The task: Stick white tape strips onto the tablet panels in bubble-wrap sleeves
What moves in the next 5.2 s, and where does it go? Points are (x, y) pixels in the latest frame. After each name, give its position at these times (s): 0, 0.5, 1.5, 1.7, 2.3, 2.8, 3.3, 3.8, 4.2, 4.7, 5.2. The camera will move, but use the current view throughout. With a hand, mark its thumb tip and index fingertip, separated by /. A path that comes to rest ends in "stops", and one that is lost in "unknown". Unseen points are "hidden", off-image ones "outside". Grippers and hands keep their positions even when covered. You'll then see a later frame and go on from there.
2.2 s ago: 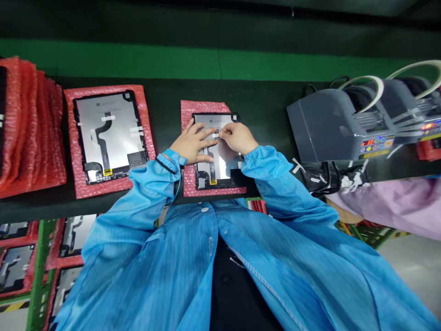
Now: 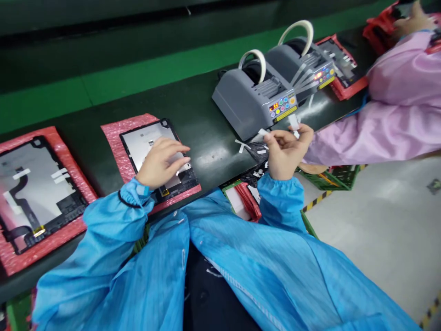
tablet panel in red bubble wrap: (156, 161) (156, 161) (156, 161) (156, 161) (156, 161) (156, 161) (156, 161) (156, 161) (156, 161) (153, 163) (136, 180)
white tape strip: (152, 143) (152, 143) hidden hidden hidden hidden hidden hidden hidden (146, 147) (126, 165)
white tape strip: (264, 133) (189, 151) (184, 155) (184, 155) (182, 156) (181, 157) (181, 157) (181, 157) (181, 157) (176, 158) (163, 179)
white tape strip: (294, 122) (206, 130) (190, 135) (189, 136) (181, 146) (181, 148) (182, 150) (181, 152) (181, 152) (175, 152) (162, 172)
left hand: (190, 157)/(190, 150) (187, 149)/(183, 156) (180, 154)/(178, 159) (180, 155)/(178, 160) (175, 144)/(173, 148) (174, 148)/(173, 151) (175, 150)/(174, 155) (171, 151)/(169, 151) (165, 153)/(162, 150) (129, 169)/(126, 176) (101, 186)/(107, 198)
right hand: (264, 131)/(286, 128) (191, 150)/(207, 136) (189, 154)/(187, 139) (187, 154)/(186, 139) (177, 149)/(184, 148) (182, 146)/(185, 147) (184, 148)/(186, 149) (189, 146)/(185, 147) (192, 161)/(183, 151) (178, 161)/(178, 154) (142, 114)/(147, 111)

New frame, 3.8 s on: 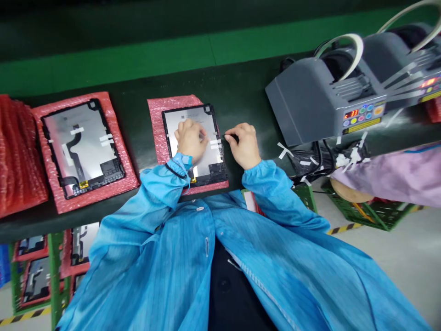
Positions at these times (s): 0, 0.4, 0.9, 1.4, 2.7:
tablet panel in red bubble wrap: (193, 146) (193, 146) (187, 147) (170, 161) (93, 154)
white tape strip: hidden hidden (185, 130) (163, 144) (81, 138)
white tape strip: (216, 147) (216, 147) (211, 146) (196, 165) (116, 145)
white tape strip: (216, 142) (216, 142) (211, 140) (196, 158) (116, 140)
left hand: (206, 139)/(204, 138) (201, 139)/(198, 135) (164, 147)/(160, 153) (139, 157)/(141, 170) (62, 167)/(61, 164)
right hand: (226, 137)/(221, 138) (225, 153)/(217, 141) (213, 151)/(213, 143) (197, 93)/(197, 90) (110, 124)/(106, 114)

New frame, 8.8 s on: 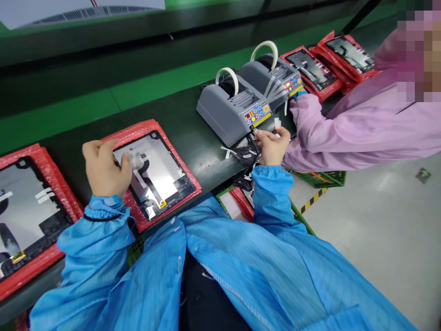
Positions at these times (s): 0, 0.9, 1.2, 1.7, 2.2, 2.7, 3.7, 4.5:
white tape strip: (256, 131) (172, 158) (174, 158) (177, 164) (177, 166) (176, 166) (175, 166) (176, 162)
white tape strip: (278, 124) (182, 131) (182, 133) (182, 143) (184, 144) (174, 156) (176, 162) (175, 157)
left hand: (124, 158)/(115, 142) (167, 158)/(163, 164) (170, 159)/(167, 165) (171, 165)/(171, 170) (172, 167)/(169, 169) (168, 153)/(166, 158) (168, 163)/(168, 167) (123, 190)/(119, 186)
right hand: (257, 130)/(276, 131) (173, 151)/(184, 131) (171, 157)/(182, 139) (176, 163)/(183, 147) (177, 165)/(185, 147) (167, 154)/(176, 158) (176, 161)/(181, 161) (173, 156)/(180, 157)

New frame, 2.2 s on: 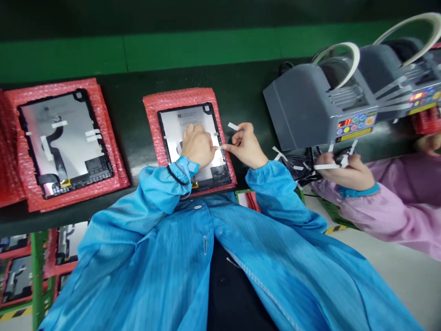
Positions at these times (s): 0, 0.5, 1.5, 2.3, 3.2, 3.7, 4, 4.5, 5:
tablet panel in red bubble wrap: (192, 147) (192, 147) (192, 147) (196, 148) (128, 126) (70, 147) stops
white tape strip: (218, 148) (217, 148) (216, 148) (221, 145) (162, 116) (103, 141) (96, 141) stops
white tape strip: (234, 127) (222, 137) (217, 143) (221, 139) (159, 107) (100, 136) (95, 135) stops
left hand: (213, 147)/(210, 149) (219, 132)/(212, 136) (211, 141)/(209, 146) (160, 153)/(158, 148) (79, 154)/(88, 154) (27, 161)/(29, 161) unknown
right hand: (219, 147)/(235, 131) (227, 135)/(226, 140) (218, 142)/(224, 144) (223, 136)/(228, 140) (139, 100)/(151, 97) (97, 137)/(107, 129) (261, 144)/(261, 155) (345, 142)/(337, 152) (184, 122)/(188, 128)

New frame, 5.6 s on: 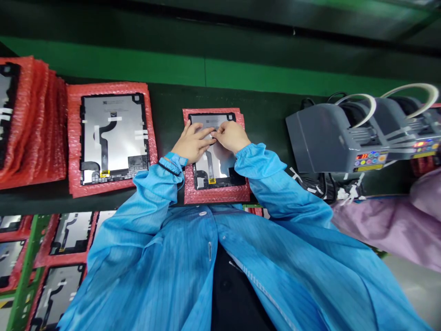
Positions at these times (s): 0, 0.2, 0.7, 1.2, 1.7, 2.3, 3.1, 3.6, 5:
white tape strip: hidden hidden hidden hidden (351, 173) (253, 154) (238, 149) (235, 150) (233, 151)
white tape strip: hidden hidden hidden (359, 172) (387, 179) (279, 136) (248, 133) (249, 132) (233, 147)
left hand: (208, 146)/(216, 142) (208, 146)/(215, 142) (209, 140)/(215, 133) (237, 148)/(238, 144) (252, 152)/(250, 150) (252, 151)/(242, 156) (234, 147)/(229, 152) (231, 150)/(227, 151) (232, 143)/(226, 146)
right hand: (210, 134)/(216, 138) (210, 133)/(223, 131) (360, 174)/(336, 185) (365, 173)/(354, 179) (361, 174)/(378, 186) (265, 152)/(275, 142) (236, 148)/(248, 138) (236, 151)/(248, 138) (235, 146)/(238, 148)

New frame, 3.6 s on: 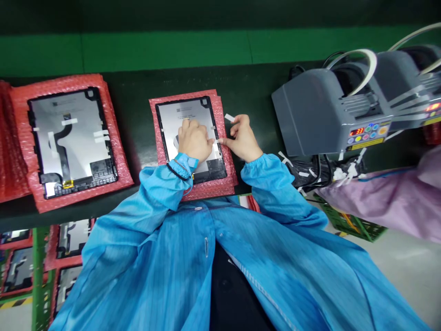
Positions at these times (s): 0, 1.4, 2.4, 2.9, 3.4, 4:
tablet panel in red bubble wrap: (191, 141) (191, 141) (192, 146) (189, 148) (74, 144) (68, 144)
white tape strip: hidden hidden (188, 126) (190, 124) (63, 123) (59, 120)
white tape strip: (216, 141) (214, 142) (215, 140) (215, 138) (166, 137) (95, 134)
white tape strip: (230, 118) (215, 136) (214, 135) (215, 133) (166, 131) (94, 129)
left hand: (211, 141)/(207, 143) (212, 133)/(205, 137) (160, 144)/(158, 143) (151, 141)/(154, 143) (8, 144)/(17, 145) (78, 140)/(62, 125)
right hand: (217, 141)/(228, 125) (216, 135)/(219, 138) (222, 134)/(219, 137) (202, 129)/(210, 126) unknown

